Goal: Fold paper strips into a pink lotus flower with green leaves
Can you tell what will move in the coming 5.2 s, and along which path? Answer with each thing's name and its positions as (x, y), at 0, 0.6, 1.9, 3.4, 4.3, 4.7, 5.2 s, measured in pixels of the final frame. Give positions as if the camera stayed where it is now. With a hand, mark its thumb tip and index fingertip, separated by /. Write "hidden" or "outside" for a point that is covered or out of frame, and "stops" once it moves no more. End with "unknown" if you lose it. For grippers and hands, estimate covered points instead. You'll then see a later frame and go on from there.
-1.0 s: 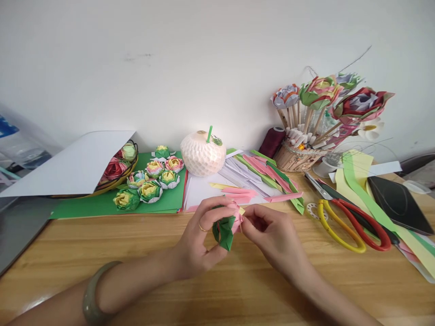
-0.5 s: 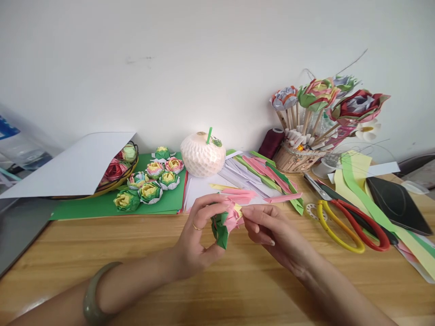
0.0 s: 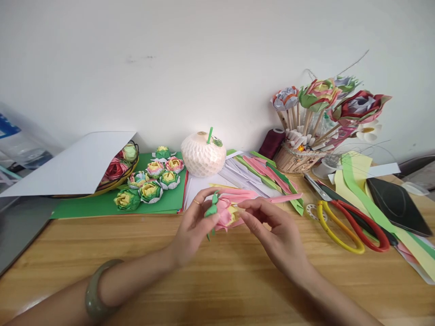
pink paper lotus with green leaves: (223, 215) (220, 221) (226, 221) (227, 220) (217, 215) (219, 218) (227, 227)
left hand: (218, 214)/(221, 191) (220, 203)/(232, 207) (225, 229)/(239, 204) (223, 232)/(237, 208) (214, 199)/(224, 196) (218, 202)/(229, 201) (204, 186)/(233, 212)
right hand: (242, 212)/(237, 212) (239, 219)/(232, 222) (234, 216)/(237, 226) (235, 210)/(235, 220) (241, 210)/(233, 204) (238, 217)/(234, 217) (248, 223)/(236, 220)

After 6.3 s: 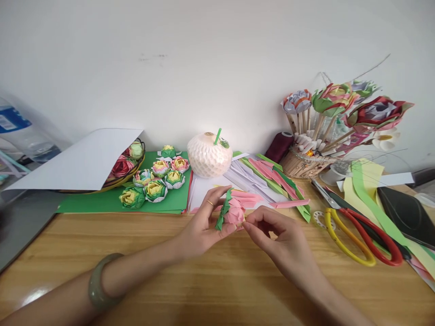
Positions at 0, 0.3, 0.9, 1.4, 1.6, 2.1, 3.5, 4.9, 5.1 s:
left hand: (234, 225)/(233, 188) (237, 229)/(235, 193) (233, 220)/(225, 185) (234, 223)/(227, 190) (235, 224)/(228, 189) (230, 235)/(232, 189) (219, 198)/(234, 194) (238, 229)/(238, 200) (240, 235)/(242, 205)
right hand: (245, 222)/(247, 233) (250, 223)/(247, 233) (247, 220)/(237, 219) (241, 224)/(235, 221) (241, 224)/(238, 225) (244, 221)/(243, 233) (239, 224)/(242, 237) (246, 230)/(245, 243) (244, 231)/(244, 241)

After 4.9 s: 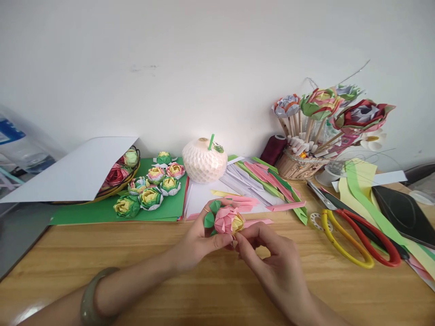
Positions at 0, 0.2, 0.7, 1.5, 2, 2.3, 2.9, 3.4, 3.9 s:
left hand: (232, 236)/(232, 205) (234, 241)/(236, 210) (226, 226)/(231, 200) (229, 231)/(223, 194) (233, 231)/(229, 202) (232, 230)/(229, 206) (228, 223)/(228, 206) stops
right hand: (240, 236)/(239, 250) (238, 237)/(239, 248) (254, 225)/(250, 223) (240, 226)/(235, 232) (238, 228)/(232, 229) (242, 226)/(240, 236) (238, 222)/(236, 235) (240, 227)/(237, 240) (243, 225)/(241, 235)

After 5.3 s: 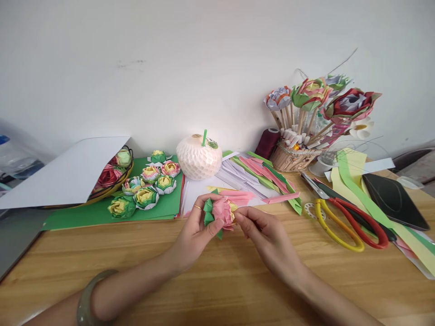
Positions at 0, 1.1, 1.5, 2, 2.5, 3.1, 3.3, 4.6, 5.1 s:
pink paper lotus with green leaves: (221, 215) (218, 218) (220, 222) (220, 224) (223, 223) (218, 219) stops
left hand: (223, 217)/(221, 201) (211, 204)/(222, 187) (219, 211)/(229, 197) (219, 213)/(231, 200) (222, 218)/(231, 200) (219, 212)/(225, 194) (221, 213)/(226, 195) (220, 220)/(221, 194) (222, 231)/(222, 199)
right hand: (236, 215)/(236, 232) (237, 225)/(232, 234) (236, 222)/(233, 232) (238, 225)/(234, 238) (242, 224)/(237, 230) (231, 220)/(228, 226) (231, 221)/(225, 225) (239, 219)/(230, 226) (236, 223)/(232, 229)

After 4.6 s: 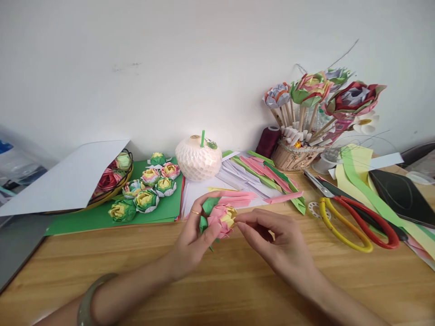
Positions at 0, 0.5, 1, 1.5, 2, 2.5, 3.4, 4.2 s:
left hand: (220, 223)/(220, 195) (222, 233)/(220, 201) (225, 236)/(224, 203) (221, 229)/(218, 199) (223, 232)/(220, 201) (212, 212)/(221, 196) (217, 216)/(221, 196) (207, 205)/(221, 190)
right hand: (239, 221)/(231, 229) (237, 226)/(233, 232) (241, 227)/(238, 239) (234, 219)/(232, 233) (228, 225)/(229, 233) (247, 214)/(243, 222) (237, 222)/(228, 230) (231, 228)/(229, 222)

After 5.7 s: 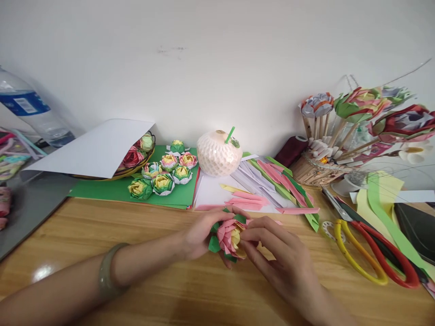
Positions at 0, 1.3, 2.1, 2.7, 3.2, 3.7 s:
pink paper lotus with green leaves: (229, 237) (234, 247) (230, 244) (220, 249) (215, 249) (213, 246)
left hand: (235, 214)/(249, 211) (220, 181)/(222, 184) (205, 246)/(222, 224) (214, 246)/(229, 249) (209, 246)/(219, 259) (196, 258)/(201, 228)
right hand: (246, 239)/(240, 246) (258, 217)/(250, 219) (248, 230)/(244, 238) (238, 246)/(228, 244) (239, 247)/(232, 248) (226, 266)/(221, 233)

